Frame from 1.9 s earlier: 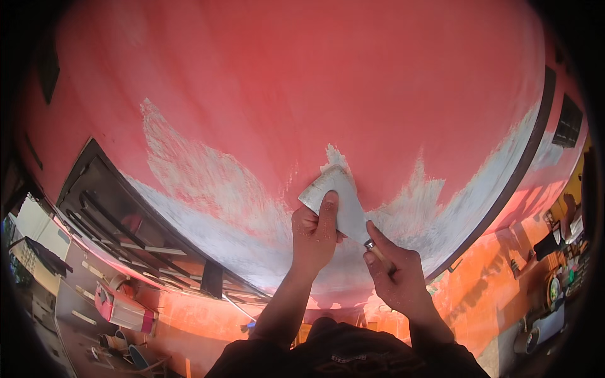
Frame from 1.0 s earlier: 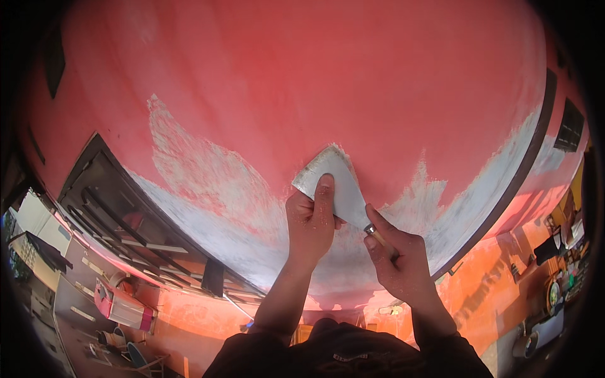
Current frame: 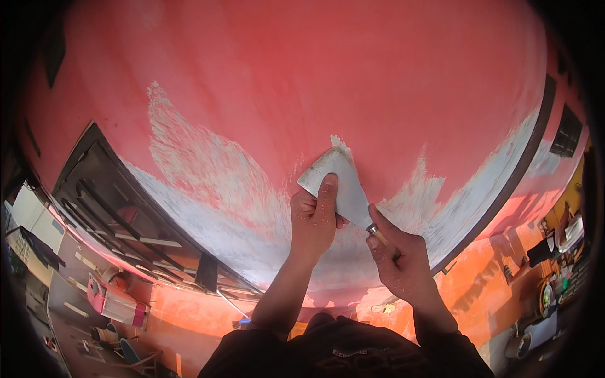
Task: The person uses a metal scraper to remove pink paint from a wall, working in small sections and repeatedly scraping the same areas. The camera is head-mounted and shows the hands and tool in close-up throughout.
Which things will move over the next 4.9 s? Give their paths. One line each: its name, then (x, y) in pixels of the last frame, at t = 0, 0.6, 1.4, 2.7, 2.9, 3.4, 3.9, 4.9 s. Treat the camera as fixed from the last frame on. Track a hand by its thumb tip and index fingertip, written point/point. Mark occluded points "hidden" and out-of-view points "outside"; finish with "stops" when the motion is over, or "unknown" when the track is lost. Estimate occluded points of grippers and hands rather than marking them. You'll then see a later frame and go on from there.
metal scraper with wooden handle: (345, 199) (350, 192) (352, 228) (349, 236) (356, 225) (347, 218) (350, 211) (345, 219)
left hand: (330, 175)/(348, 196) (336, 169)/(354, 190) (344, 214)/(353, 235) (318, 282)/(327, 285) (324, 279)/(333, 279) (335, 278)/(338, 280) (338, 270)/(341, 275) (332, 272)/(335, 278)
right hand: (374, 241)/(372, 210) (377, 234)/(379, 202) (360, 273)/(371, 235) (360, 266)/(360, 250) (342, 246)/(339, 235) (324, 217)/(332, 222) (327, 203)/(333, 213) (324, 211)/(330, 217)

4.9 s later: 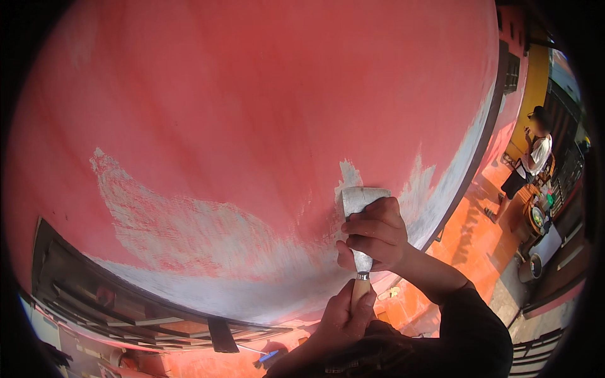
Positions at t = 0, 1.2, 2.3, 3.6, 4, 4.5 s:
metal scraper with wooden handle: (363, 238) (368, 231) (374, 234) (365, 230) (366, 231) (364, 226)
left hand: (369, 292)/(372, 295) (374, 290)/(379, 295) (390, 286)/(387, 283) (397, 289)/(394, 287) stops
right hand: (341, 238)/(352, 243) (351, 232)/(356, 237) (358, 209)/(364, 214) (351, 237)/(361, 242) (350, 237)/(361, 242) (350, 232)/(358, 237)

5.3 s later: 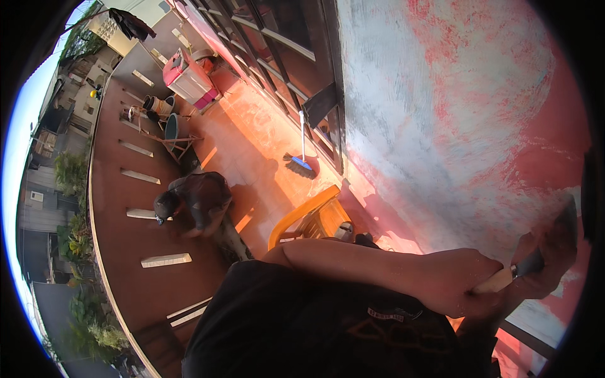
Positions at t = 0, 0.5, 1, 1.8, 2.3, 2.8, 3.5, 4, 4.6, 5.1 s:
metal scraper with wooden handle: (534, 257) (530, 259) (537, 237) (543, 246) (546, 245) (532, 254) (539, 250) (543, 246) (549, 247) (555, 244)
left hand: (490, 304)/(487, 296) (481, 304)/(477, 294) (480, 295)/(474, 292) (485, 301)/(478, 298) (488, 298)/(479, 296) (475, 298)/(472, 293) (481, 295)/(478, 290) (486, 296)/(480, 292) (491, 296)/(484, 294) (497, 295)/(488, 292)
right hand: (537, 230)/(542, 241) (528, 233)/(530, 250) (530, 225)/(533, 238) (537, 226)/(541, 243) (539, 225)/(542, 241) (532, 230)/(533, 248) (541, 227)/(541, 247) (538, 222)/(541, 236) (542, 223)/(549, 233) (549, 221)/(554, 230)

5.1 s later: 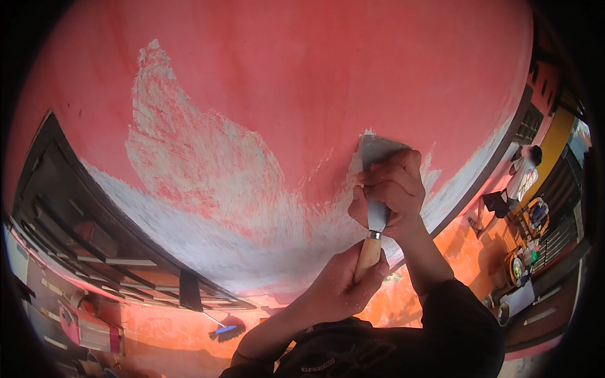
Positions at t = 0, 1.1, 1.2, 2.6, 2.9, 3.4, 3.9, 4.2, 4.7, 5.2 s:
metal scraper with wooden handle: (378, 194) (376, 203) (376, 197) (363, 210) (365, 215) (368, 214) (361, 213) (362, 214) (365, 196) (363, 211)
left hand: (385, 264)/(380, 271) (379, 268)/(376, 271) (378, 267)/(375, 270) (367, 272)/(369, 260) (370, 276)/(372, 266) (369, 277)/(370, 270) (365, 272)/(364, 269) (365, 275)/(364, 273) (361, 267)/(365, 261) (362, 268)/(362, 268)
right hand: (359, 192)/(366, 194) (356, 197)/(364, 201) (356, 195)/(363, 199) (350, 197)/(360, 207) (349, 208)/(358, 214) (348, 207)/(356, 212) (344, 206)/(352, 208) (344, 209)/(353, 212) (346, 198)/(355, 203) (346, 203)/(354, 210)

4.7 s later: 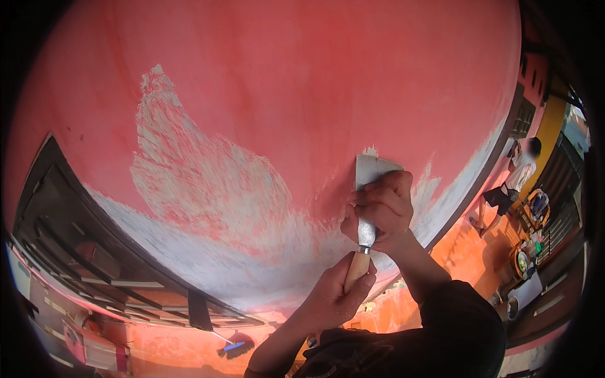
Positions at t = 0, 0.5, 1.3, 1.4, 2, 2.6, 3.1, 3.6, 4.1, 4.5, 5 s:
metal scraper with wooden handle: (370, 210) (368, 224) (368, 223) (366, 223) (367, 225) (370, 220) (373, 203) (374, 219) (377, 216) (377, 222) (376, 212)
left hand: (370, 278)/(373, 272) (371, 280)/(370, 280) (376, 284)/(375, 286) (377, 282)/(378, 281) (376, 281)/(381, 278) (377, 277)/(381, 276) (380, 269)/(383, 269) (386, 279)/(390, 278) (386, 276)/(390, 275) (389, 280)/(392, 279) (385, 274)/(388, 274)

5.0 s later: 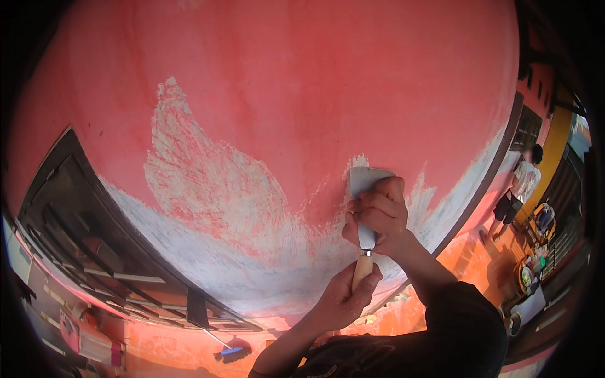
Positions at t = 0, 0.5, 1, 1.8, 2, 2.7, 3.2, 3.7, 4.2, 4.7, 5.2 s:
metal scraper with wooden handle: (368, 218) (367, 225) (366, 226) (367, 217) (366, 217) (366, 220) (363, 218) (361, 218) (353, 269) (365, 301) (368, 288)
left hand: (375, 278)/(379, 279) (376, 283)/(378, 285) (375, 285)/(377, 287) (379, 282)/(382, 282) (378, 280)/(380, 280) (371, 282)/(379, 281) (368, 281)/(374, 280) (359, 280)/(367, 283) (343, 311)/(348, 312) (339, 331)/(338, 330) (328, 300)/(338, 297)
right hand: (354, 214)/(362, 221) (352, 220)/(361, 224) (352, 222)/(359, 225) (353, 213)/(362, 220) (354, 214)/(362, 219) (352, 217)/(361, 221) (347, 219)/(356, 220) (344, 214)/(355, 220) (358, 300)/(365, 277) (348, 317)/(342, 313) (359, 306)/(352, 306)

